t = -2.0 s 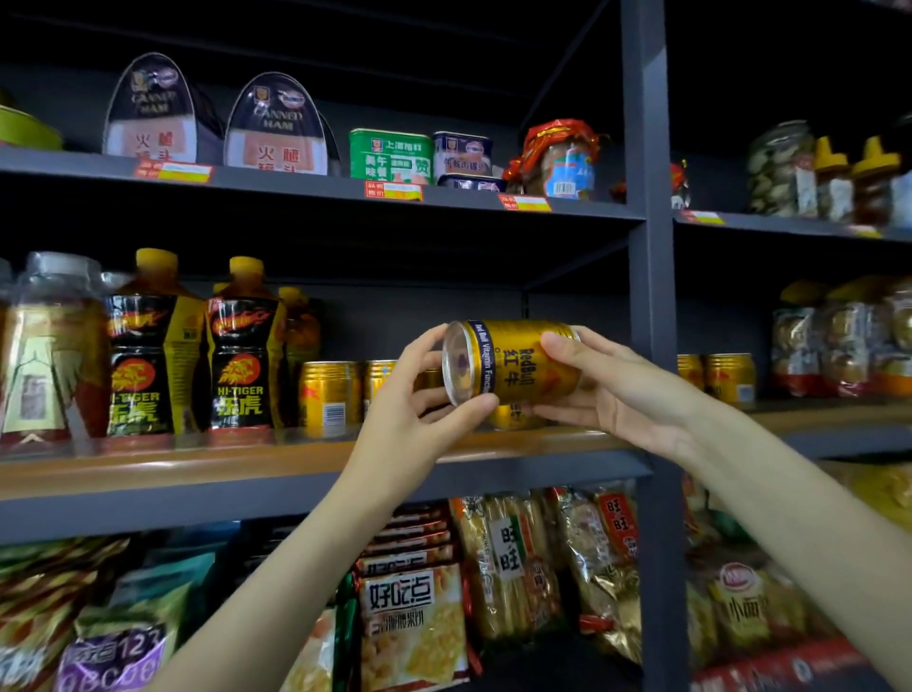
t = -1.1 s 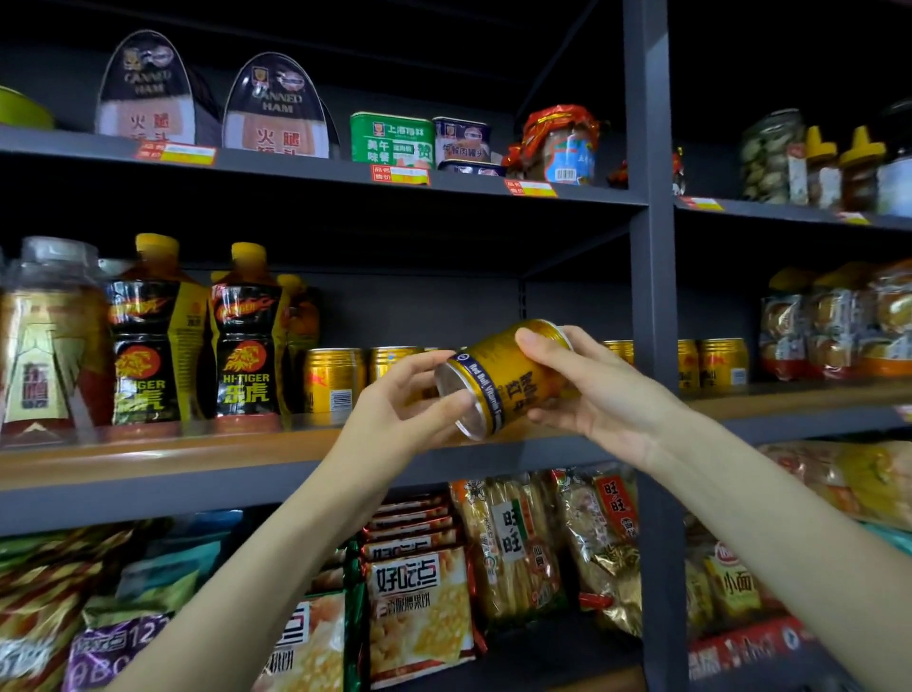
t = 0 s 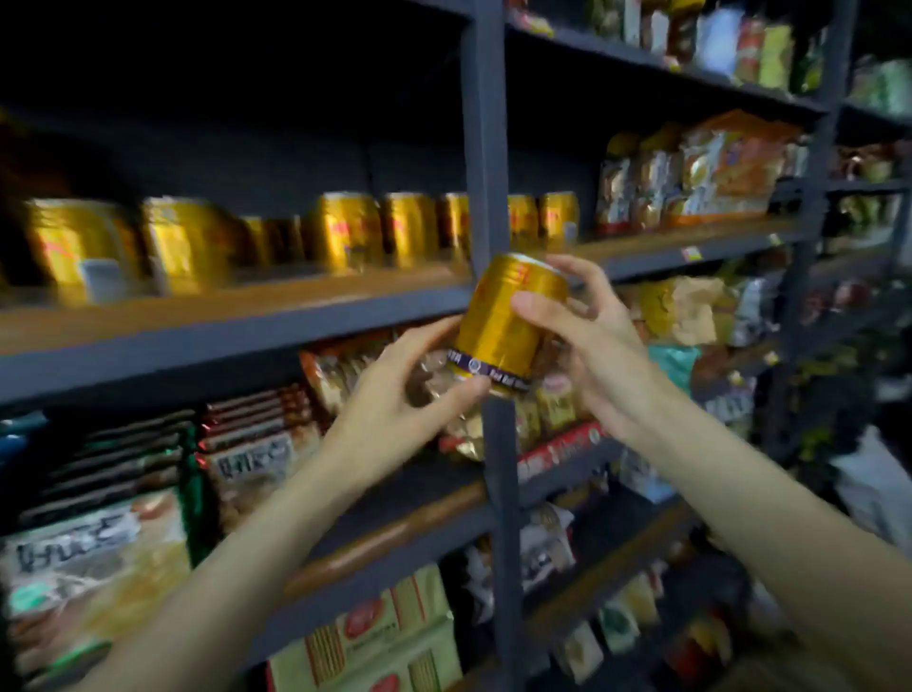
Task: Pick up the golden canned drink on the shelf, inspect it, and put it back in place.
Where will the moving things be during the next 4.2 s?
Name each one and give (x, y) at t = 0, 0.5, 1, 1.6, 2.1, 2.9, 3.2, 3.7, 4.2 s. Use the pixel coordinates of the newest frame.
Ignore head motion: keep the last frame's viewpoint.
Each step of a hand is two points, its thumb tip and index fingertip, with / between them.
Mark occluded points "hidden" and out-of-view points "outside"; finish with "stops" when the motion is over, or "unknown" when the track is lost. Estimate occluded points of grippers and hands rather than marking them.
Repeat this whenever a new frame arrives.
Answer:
golden Red Bull can: (509, 322) (831, 599) outside outside outside hidden hidden hidden hidden
golden Red Bull can: hidden hidden hidden hidden hidden (250, 233) (250, 233) (259, 240) (268, 244)
left hand: (489, 381)/(476, 312) (716, 599)/(719, 596) outside outside (605, 437)/(606, 415) (110, 151)/(105, 110) (217, 179)/(215, 168) (239, 230)/(230, 197) (241, 232)/(220, 204)
right hand: (517, 313)/(534, 255) (794, 590)/(804, 573) outside outside (689, 388)/(690, 347) (258, 211)/(236, 147) (261, 228)/(217, 186) (261, 207)/(254, 210) (267, 236)/(235, 205)

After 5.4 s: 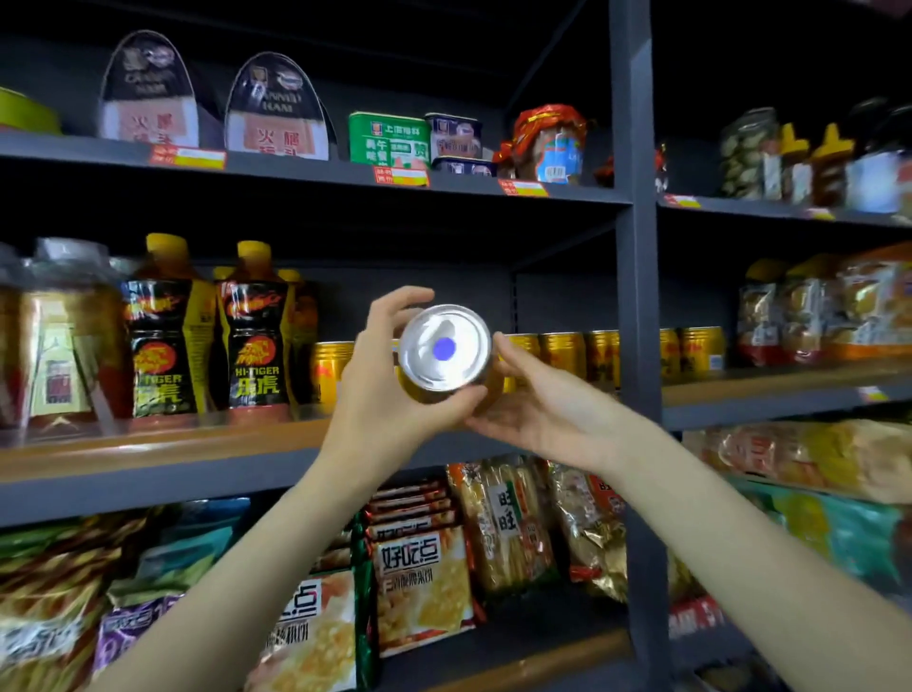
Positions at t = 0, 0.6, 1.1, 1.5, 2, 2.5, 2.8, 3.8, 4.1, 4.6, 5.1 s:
golden Red Bull can: (445, 351) (463, 326) (442, 327) (500, 339) (506, 317) (498, 326) (464, 330) (548, 331) (500, 325) (457, 369) (441, 370)
left hand: (489, 393)/(436, 294) (418, 340)/(423, 315) (440, 371)/(419, 279) (446, 368)/(450, 332) (456, 403)/(468, 364) (462, 374)/(447, 313) (462, 383)/(437, 286) (452, 377)/(449, 328) (396, 347)/(380, 293) (417, 374)/(392, 330) (419, 373)/(395, 329)
right hand: (485, 342)/(457, 361) (486, 316)/(487, 294) (493, 319)/(471, 314) (510, 335)/(523, 303) (486, 371)/(520, 257) (513, 336)/(540, 256) (502, 332)/(488, 316) (526, 381)/(555, 281) (480, 334)/(507, 282) (450, 383)/(450, 337) (451, 355)/(439, 333)

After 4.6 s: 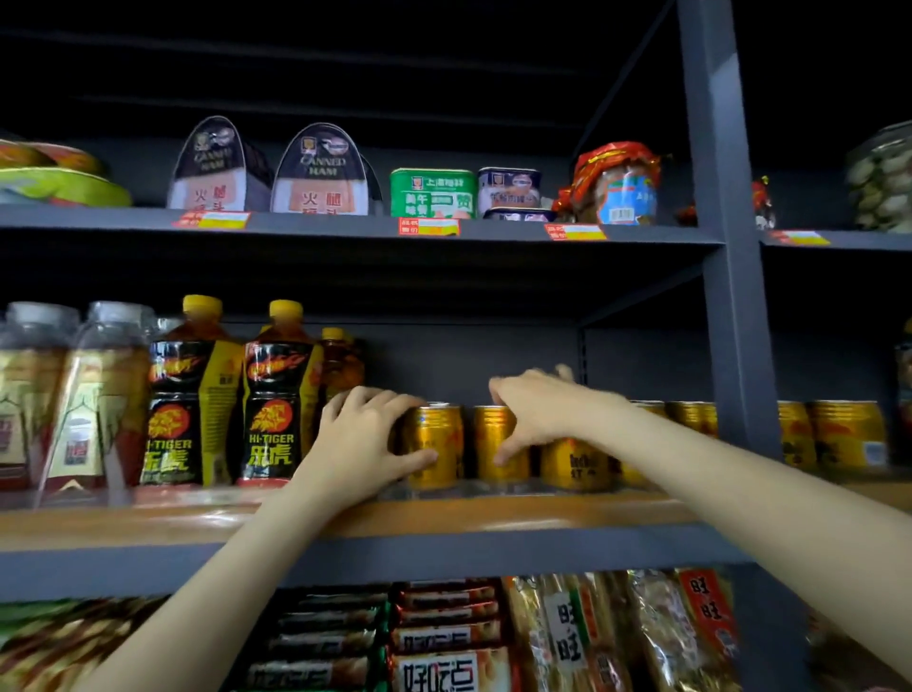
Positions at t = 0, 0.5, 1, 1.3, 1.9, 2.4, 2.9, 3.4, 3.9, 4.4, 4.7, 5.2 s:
golden Red Bull can: (500, 442) (487, 440) (536, 439) (536, 439) (536, 439) (536, 439) hidden hidden hidden hidden hidden hidden
golden Red Bull can: (794, 434) (794, 434) (794, 434) (794, 434) (785, 432) (876, 347) (514, 406) (495, 438) (522, 440) (560, 443) (560, 443) hidden
golden Red Bull can: (849, 435) (849, 435) (849, 435) (849, 435) (849, 435) (849, 435) (849, 435) (849, 435) (849, 435) (844, 435) (864, 398) (677, 308)
left hand: (441, 450)/(426, 393) (447, 448)/(428, 393) (473, 412)/(473, 381) (690, 409)/(685, 355) (721, 440)/(668, 403) (746, 431)/(691, 384) (442, 438)/(423, 411) (443, 444)/(428, 418) (566, 422)/(546, 369) (780, 448)/(757, 395) (772, 449)/(746, 396) (528, 397)/(504, 352)
right hand: (490, 460)/(496, 402) (497, 423)/(486, 396) (683, 379)/(669, 359) (848, 398)/(833, 359) (765, 444)/(779, 382) (820, 352)/(878, 311) (476, 400)/(514, 357) (472, 442)/(489, 390) (790, 340)/(780, 345) (812, 442)/(826, 391) (847, 400)/(877, 360) (664, 309)/(687, 250)

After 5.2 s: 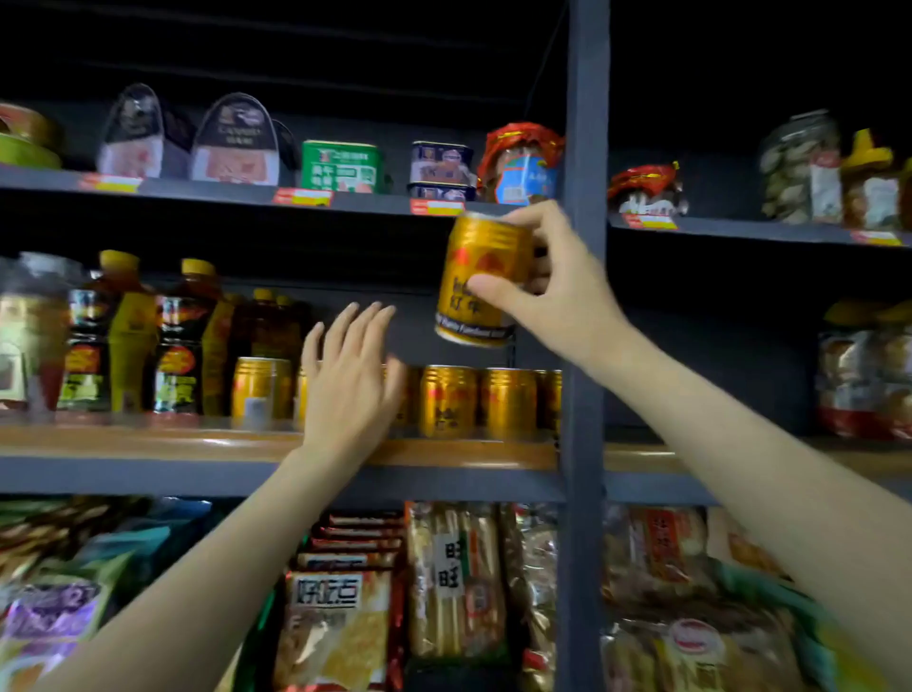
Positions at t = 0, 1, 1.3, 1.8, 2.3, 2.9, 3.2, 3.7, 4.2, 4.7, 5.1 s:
golden Red Bull can: (483, 280) (389, 398) stops
golden Red Bull can: (447, 401) (447, 401) (452, 401) (432, 370) (376, 356) (379, 345) (378, 352) (383, 371) (369, 343) (373, 346) (444, 350)
left hand: (390, 355)/(385, 316) (308, 366)/(323, 358) (315, 370)/(331, 354) (316, 362)/(332, 337) (379, 406)/(363, 336) (368, 374)/(377, 340) (385, 410)/(362, 308) (403, 427)/(377, 318) (364, 394)/(368, 338) (365, 397)/(357, 313) (439, 409)/(412, 308)
right hand: (461, 280)/(496, 230) (396, 384)/(411, 345) (426, 400)/(463, 373) (415, 370)/(458, 336) (427, 307)/(424, 334) (420, 319)/(436, 329) (436, 332)/(426, 338) (436, 344)/(431, 346) (403, 364)/(435, 307) (391, 360)/(435, 308) (488, 364)/(508, 320)

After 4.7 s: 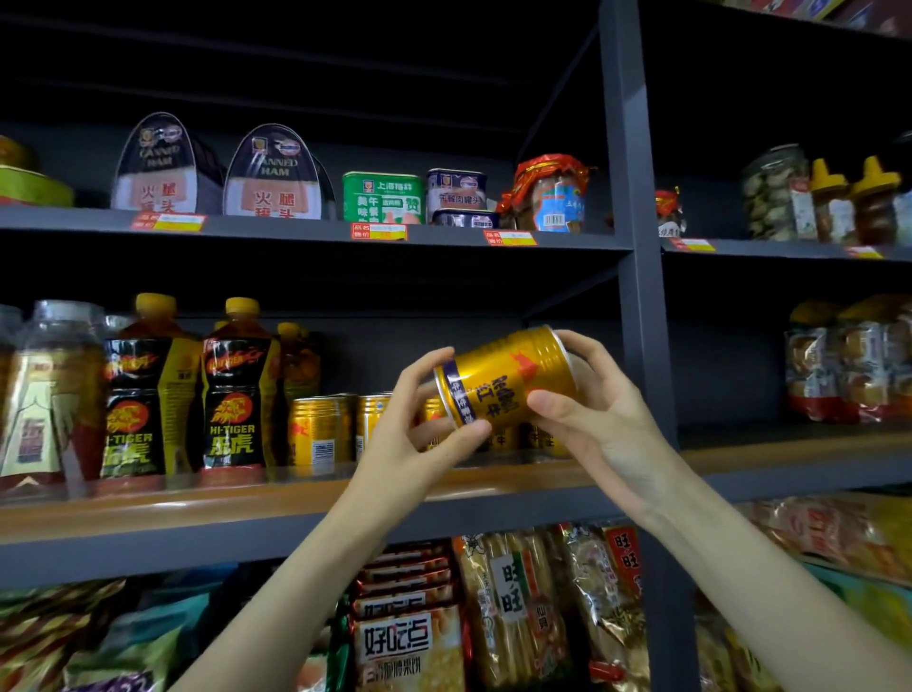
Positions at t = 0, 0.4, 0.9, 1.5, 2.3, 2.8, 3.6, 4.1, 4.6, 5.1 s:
golden Red Bull can: (504, 380) (575, 379) (757, 340) (719, 407) stops
golden Red Bull can: hidden hidden hidden hidden (499, 416) (578, 371) (551, 387) (535, 378) (542, 360) (564, 372)
left hand: (490, 431)/(462, 346) (564, 436)/(526, 339) (631, 408)/(620, 346) (579, 422)/(584, 380) (448, 411)/(437, 398) (528, 386)/(516, 367) (542, 431)/(493, 334) (542, 435)/(516, 332) (530, 397)/(513, 362) (531, 404)/(505, 353)
right hand: (523, 393)/(534, 336) (610, 389)/(599, 343) (731, 313)/(758, 293) (698, 352)/(694, 340) (464, 404)/(473, 357) (583, 333)/(580, 306) (591, 327)/(560, 347) (562, 355)/(513, 370) (578, 368)/(568, 324) (590, 369)/(583, 332)

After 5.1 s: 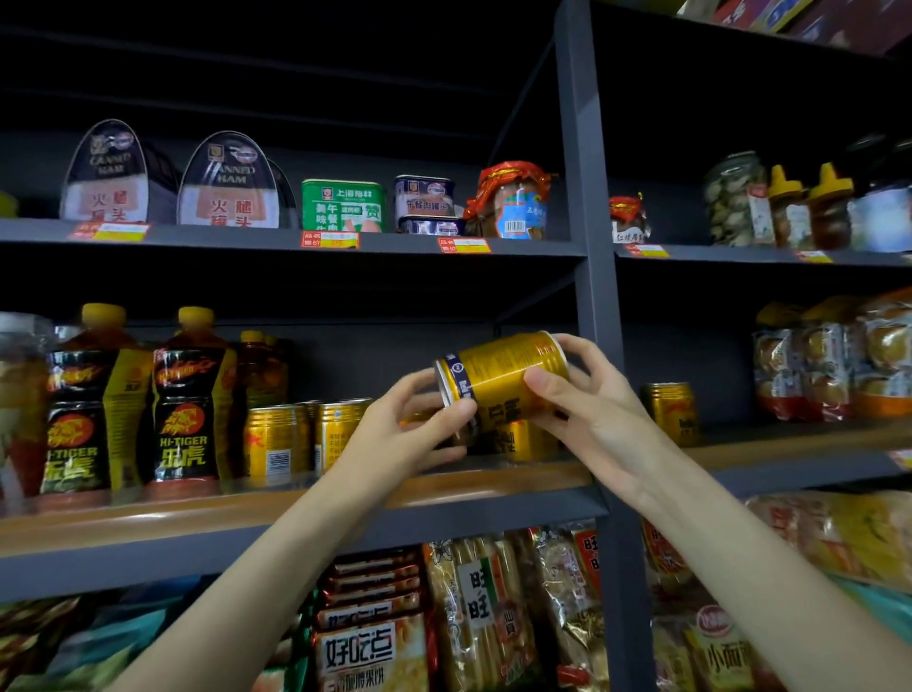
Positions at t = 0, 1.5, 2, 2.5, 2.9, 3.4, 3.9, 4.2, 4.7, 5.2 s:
golden Red Bull can: (502, 380) (664, 391) (656, 413) stops
golden Red Bull can: hidden hidden hidden (457, 425) (459, 422) (462, 370) (508, 418) (480, 428) (489, 422) (501, 397)
left hand: (473, 412)/(457, 360) (519, 415)/(527, 375) (510, 419)/(513, 360) (363, 421)/(354, 401) (368, 416)/(361, 391) (365, 419)/(360, 391) (488, 482)/(442, 376) (504, 474)/(453, 370) (514, 484)/(466, 364) (475, 438)/(478, 419)
right hand: (533, 376)/(533, 339) (624, 384)/(655, 356) (639, 375)/(649, 351) (432, 409)/(427, 355) (448, 434)/(434, 386) (454, 388)/(452, 322) (519, 428)/(524, 368) (517, 429)/(501, 394) (521, 406)/(485, 408) (504, 474)/(520, 334)

